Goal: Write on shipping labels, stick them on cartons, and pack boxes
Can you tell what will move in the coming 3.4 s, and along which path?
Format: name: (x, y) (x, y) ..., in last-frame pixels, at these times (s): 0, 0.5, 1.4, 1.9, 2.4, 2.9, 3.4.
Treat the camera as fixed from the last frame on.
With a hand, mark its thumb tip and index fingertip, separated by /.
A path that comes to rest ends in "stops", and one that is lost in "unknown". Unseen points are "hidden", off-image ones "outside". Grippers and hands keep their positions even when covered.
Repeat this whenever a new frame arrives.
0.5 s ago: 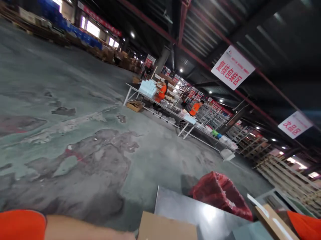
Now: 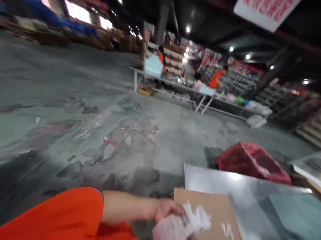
stack of shipping labels: (172, 228) (161, 232) (181, 201) outside outside outside outside
flat brown Sbeauty carton: (208, 217) (208, 217) (218, 231) outside hidden hidden hidden
white shipping label: (197, 217) outside (201, 232) hidden hidden hidden hidden
left hand: (184, 217)/(185, 227) (172, 223)/(173, 225) (184, 205)/(180, 204) (212, 234)/(208, 238) outside outside/(187, 231) outside

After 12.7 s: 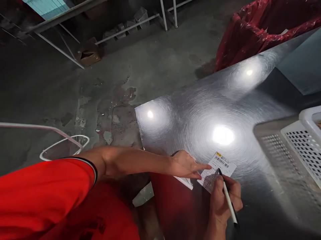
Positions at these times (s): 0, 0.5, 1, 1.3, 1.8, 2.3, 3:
black and white pen: (228, 197) (228, 200) (230, 202) (231, 203) (231, 201) (231, 201) (245, 218)
left hand: (201, 181)/(210, 167) (201, 181)/(210, 167) (201, 181)/(210, 167) (201, 181)/(210, 168) (201, 182)/(209, 168) (201, 183)/(210, 168) (203, 173)/(206, 172)
right hand: (221, 178)/(221, 178) (221, 180)/(222, 181) (223, 180)/(224, 182) (224, 181)/(224, 183) (224, 182)/(224, 183) (223, 184)/(224, 185) (250, 201)/(258, 198)

